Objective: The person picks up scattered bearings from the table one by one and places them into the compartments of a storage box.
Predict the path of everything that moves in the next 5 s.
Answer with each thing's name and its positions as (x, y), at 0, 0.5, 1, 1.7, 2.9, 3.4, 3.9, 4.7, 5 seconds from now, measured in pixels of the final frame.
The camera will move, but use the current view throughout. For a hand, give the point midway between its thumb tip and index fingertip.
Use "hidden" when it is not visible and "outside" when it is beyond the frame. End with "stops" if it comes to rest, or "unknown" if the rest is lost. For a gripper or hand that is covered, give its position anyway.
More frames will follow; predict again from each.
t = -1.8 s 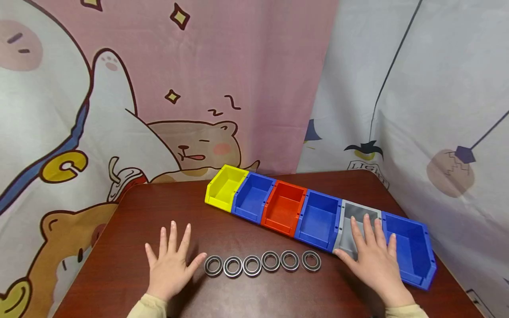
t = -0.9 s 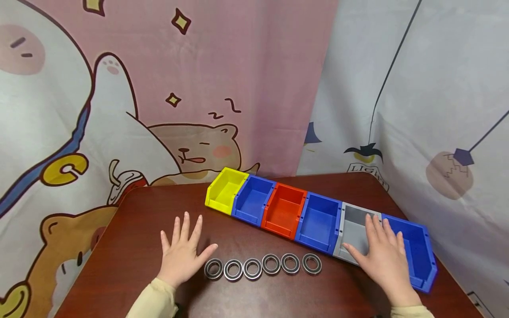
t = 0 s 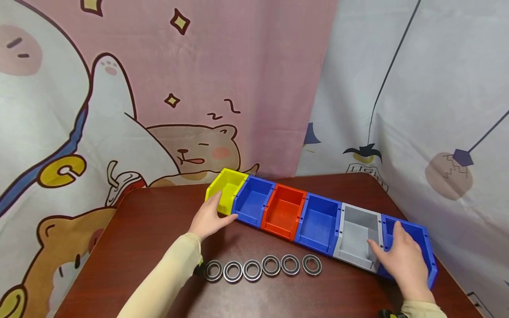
multicolored six-compartment storage box: (305, 222) (305, 222) (306, 222) (306, 223) (271, 207) (261, 211) stops
left hand: (231, 204) (239, 195) (241, 198) (238, 198) (196, 204) (189, 215) stops
right hand: (389, 232) (390, 235) (388, 237) (387, 236) (349, 204) (333, 200) stops

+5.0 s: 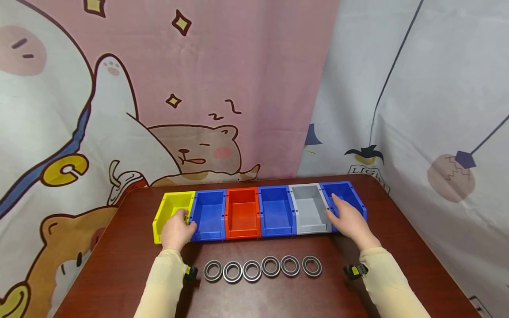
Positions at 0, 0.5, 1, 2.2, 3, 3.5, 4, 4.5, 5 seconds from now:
steel ring bearing: (312, 266) (312, 266) (312, 266) (311, 266) (339, 242) (348, 212) (341, 205) stops
right hand: (333, 205) (330, 217) (319, 236) (309, 270) (336, 242) (346, 213) (341, 206) (339, 208) (337, 209)

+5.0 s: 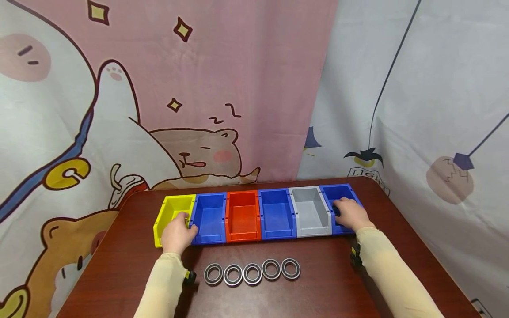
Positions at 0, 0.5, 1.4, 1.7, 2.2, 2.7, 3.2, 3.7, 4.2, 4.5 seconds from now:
steel ring bearing: (291, 269) (291, 269) (291, 269) (291, 269) (291, 269) (291, 269) (291, 269) (290, 269) (298, 258) (308, 239)
right hand: (338, 212) (338, 213) (346, 213) (345, 213) (320, 228) (296, 255) (289, 272) (288, 273) (296, 261) (305, 241)

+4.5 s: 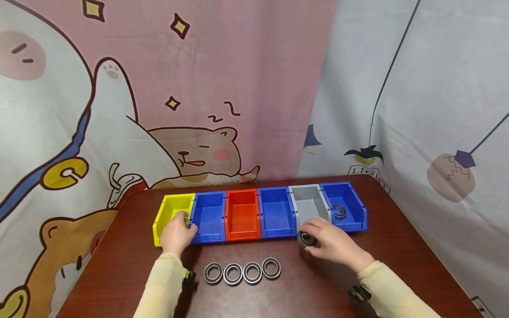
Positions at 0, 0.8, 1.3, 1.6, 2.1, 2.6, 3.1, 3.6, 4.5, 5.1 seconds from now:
steel ring bearing: (308, 238) (312, 208) (306, 209) stops
right hand: (305, 240) (310, 208) (305, 209) (305, 212) (305, 216) (305, 216) (305, 210) (307, 207) (289, 231) (274, 257)

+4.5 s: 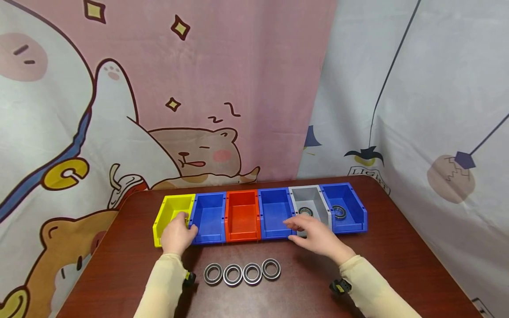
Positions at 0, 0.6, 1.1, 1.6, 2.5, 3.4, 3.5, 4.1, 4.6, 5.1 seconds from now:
steel ring bearing: (270, 269) (270, 269) (270, 269) (270, 269) (275, 252) (275, 213) (275, 212) (273, 214) stops
right hand: (289, 232) (274, 258) (270, 272) (270, 274) (273, 254) (273, 215) (273, 214) (273, 216) stops

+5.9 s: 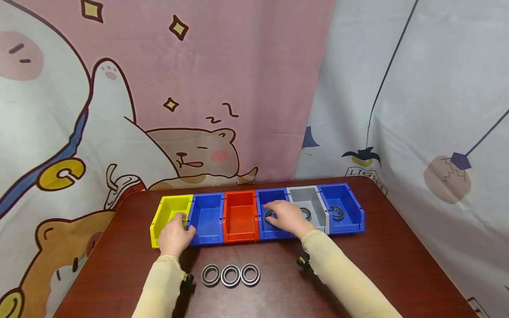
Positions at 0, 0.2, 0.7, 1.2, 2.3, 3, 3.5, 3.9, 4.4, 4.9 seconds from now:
left hand: (189, 223) (189, 224) (189, 224) (189, 223) (189, 223) (188, 224) (189, 227) (198, 239) (214, 262) (219, 275)
right hand: (267, 214) (271, 214) (293, 208) (334, 201) (361, 208) stops

